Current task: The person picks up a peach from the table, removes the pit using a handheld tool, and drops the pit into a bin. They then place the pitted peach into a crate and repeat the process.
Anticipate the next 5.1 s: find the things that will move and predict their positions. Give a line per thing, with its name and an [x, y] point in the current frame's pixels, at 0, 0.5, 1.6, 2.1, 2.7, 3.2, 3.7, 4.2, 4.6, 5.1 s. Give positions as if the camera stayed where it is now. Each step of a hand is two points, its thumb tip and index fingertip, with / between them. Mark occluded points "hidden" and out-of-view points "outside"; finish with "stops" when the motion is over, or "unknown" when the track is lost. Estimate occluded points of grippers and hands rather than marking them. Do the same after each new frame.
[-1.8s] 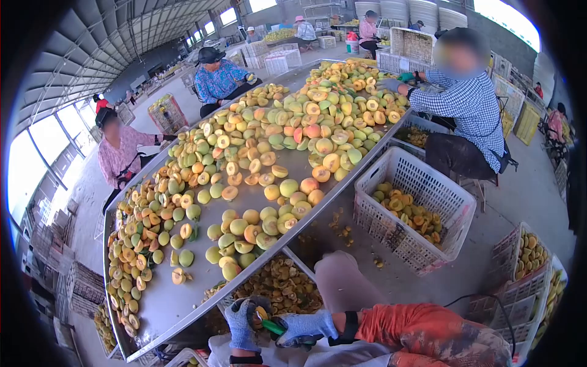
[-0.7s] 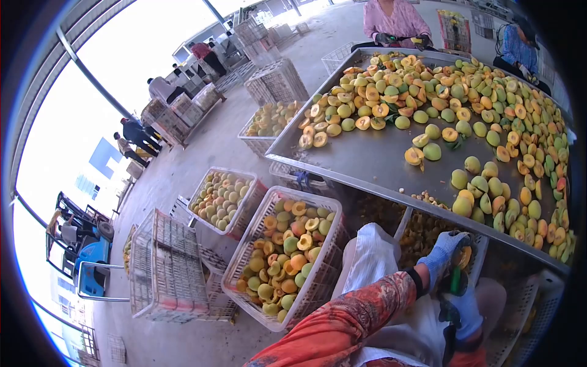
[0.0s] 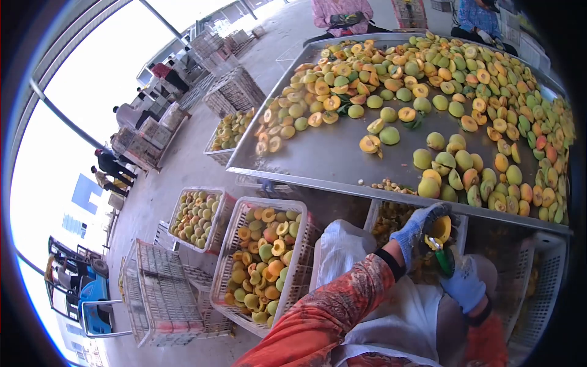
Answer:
green-handled pitting tool: [443, 260] [436, 247] [426, 268] [441, 281] [404, 262] [398, 284] [392, 274] [394, 297] [395, 288] [383, 278]
yellow peach half: [439, 229] [335, 221] hidden hidden hidden hidden hidden hidden hidden hidden
orange-yellow peach half: [428, 188] [428, 188] [428, 188] [436, 179] [386, 251] [362, 244] [380, 272] [388, 289] [394, 266] [375, 258]
left hand: [447, 214]/[449, 212] [330, 219]/[335, 208] [289, 222]/[289, 212] [434, 189]/[425, 174] [391, 247]/[396, 228] [376, 260]/[375, 236] [393, 266]/[396, 257] [408, 283]/[406, 271] [392, 246]/[395, 242] [364, 245]/[371, 238]
right hand: [440, 268]/[444, 249] [432, 261]/[438, 242] [416, 280]/[428, 267] [431, 294]/[441, 277] [405, 280]/[420, 257] [389, 299]/[399, 284] [403, 287]/[406, 266] [396, 310]/[401, 290] [383, 305]/[387, 288] [380, 292]/[384, 272]

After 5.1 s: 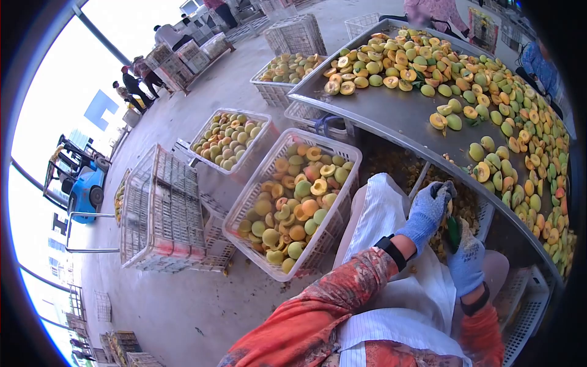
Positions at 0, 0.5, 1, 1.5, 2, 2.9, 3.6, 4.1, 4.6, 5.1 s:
green-handled pitting tool: [452, 228] [452, 235] [460, 231] [478, 246] [489, 236] [481, 218] [475, 230] [476, 229] [477, 227] [474, 221]
orange-yellow peach half: [449, 207] [447, 213] [481, 212] [494, 235] [498, 214] [479, 201] [460, 222] [475, 217] [465, 215] [483, 198]
left hand: [447, 190]/[449, 189] [453, 200]/[455, 196] [473, 193]/[471, 201] [487, 211]/[482, 215] [494, 201]/[490, 209] [479, 194]/[480, 190] [467, 215]/[464, 207] [476, 208]/[477, 200] [470, 201]/[469, 200] [467, 167]/[478, 177]
right hand: [445, 242]/[455, 221] [440, 255]/[443, 242] [453, 247]/[456, 241] [470, 269]/[467, 254] [487, 251]/[475, 239] [480, 226]/[489, 209] [470, 242]/[481, 221] [471, 238]/[480, 222] [470, 238]/[480, 222] [468, 235]/[475, 226]

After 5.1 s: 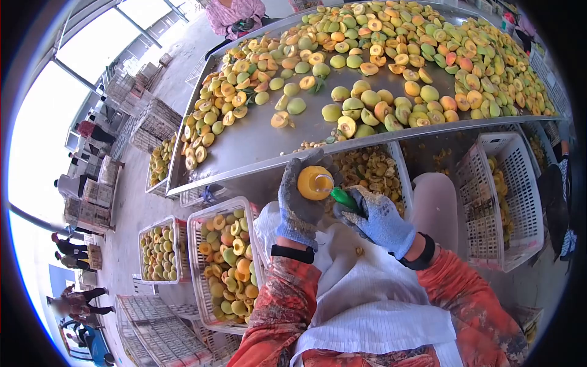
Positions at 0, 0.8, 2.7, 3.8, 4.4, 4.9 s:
green-handled pitting tool: [341, 196] [371, 186] hidden [341, 227] [332, 230] [335, 217]
orange-yellow peach half: [315, 183] [234, 227] hidden hidden hidden hidden
yellow peach half: [346, 127] [346, 127] hidden [312, 224] [312, 222] [296, 216]
left hand: [292, 160]/[315, 154] [219, 219]/[226, 213] [340, 147]/[342, 136] [323, 206]/[322, 195] [326, 226]/[314, 203] [309, 186]/[318, 187]
right hand: [342, 214]/[348, 198] [366, 198]/[362, 187] [403, 227]/[403, 207] [341, 239]/[347, 220] [338, 243]/[337, 241] [338, 230]/[337, 215]

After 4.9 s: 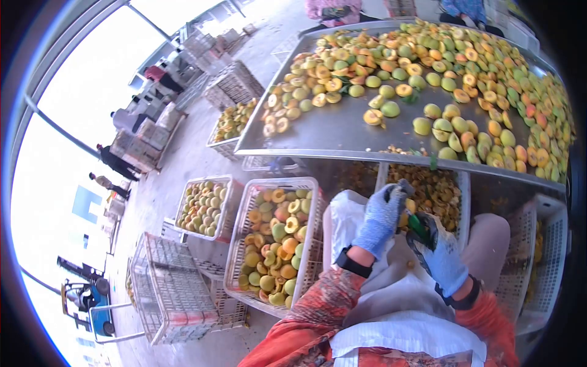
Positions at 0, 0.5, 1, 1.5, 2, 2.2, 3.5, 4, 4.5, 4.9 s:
green-handled pitting tool: [416, 225] [421, 235] [436, 223] [446, 221] [455, 215] [469, 189] [438, 206] [439, 211] [471, 207] [459, 190]
yellow peach half: [406, 211] [413, 215] [428, 202] [435, 204] [452, 192] [412, 173] [276, 294] hidden hidden hidden
green-yellow peach half: [442, 126] [442, 126] [442, 126] [442, 126] [442, 126] [442, 126] [442, 126] [442, 126] [444, 123] [421, 153]
left hand: [404, 188]/[409, 192] [412, 198]/[412, 195] [434, 186]/[430, 181] [448, 183]/[438, 182] [458, 172]/[459, 174] [411, 155]/[421, 157] [288, 301]/[285, 295] [323, 211]/[318, 209] [448, 128]/[441, 113] [419, 133]/[429, 139]
right hand: [416, 237]/[418, 223] [415, 257]/[414, 236] [430, 248]/[425, 226] [437, 243]/[436, 237] [455, 232]/[442, 225] [467, 201]/[459, 201] [432, 216]/[434, 200] [434, 225]/[440, 206] [467, 218]/[471, 202] [457, 204]/[464, 184]

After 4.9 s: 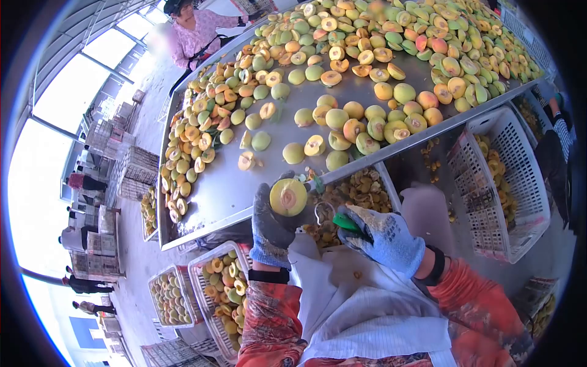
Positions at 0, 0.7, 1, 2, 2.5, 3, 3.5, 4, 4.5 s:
green-handled pitting tool: [345, 222] [316, 282] [316, 268] [320, 269] [315, 287] [330, 250] [326, 229] [313, 268] [309, 260]
green-yellow peach half: [288, 197] [290, 265] [294, 250] [297, 262] [301, 264] [296, 243] [316, 240] [292, 263] [231, 287]
left hand: [268, 187]/[291, 176] [285, 271]/[279, 254] [283, 252]/[282, 241] [285, 257]/[281, 242] [293, 263]/[291, 246] [275, 230]/[293, 219] [324, 242]/[320, 223] [270, 258]/[282, 239] [214, 284]/[216, 277]
right hand: [348, 240]/[349, 211] [319, 296]/[318, 286] [324, 272]/[312, 262] [329, 284]/[330, 262] [324, 304]/[326, 287] [327, 279]/[324, 266] [329, 248]/[328, 227] [326, 277]/[319, 261] [306, 274]/[303, 256]

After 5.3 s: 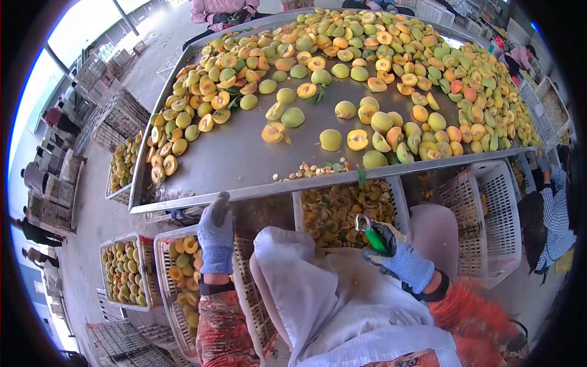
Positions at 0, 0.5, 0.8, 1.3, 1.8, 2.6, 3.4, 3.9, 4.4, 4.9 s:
green-handled pitting tool: [374, 239] [405, 227] [381, 243] [363, 288] [349, 294] [346, 273] [365, 285] [391, 238] [382, 237] [363, 266]
green-yellow peach half: [330, 139] [327, 144] [333, 225] [340, 287] [327, 282] hidden hidden [324, 213] [356, 243] [325, 253]
left hand: [230, 214]/[224, 199] [331, 142]/[332, 127] [320, 206]/[340, 202] [341, 272]/[352, 272] [320, 276]/[324, 263] [332, 248]/[325, 241] [359, 244]/[349, 238] [313, 202]/[315, 195] [349, 230]/[352, 226] [340, 256]/[326, 240]
right hand: [368, 256]/[370, 232] [400, 247]/[402, 220] [381, 260]/[387, 232] [366, 303]/[371, 274] [350, 315]/[354, 284] [343, 296]/[340, 279] [362, 310]/[354, 285] [386, 262]/[379, 244] [380, 250]/[372, 235] [366, 276]/[371, 260]

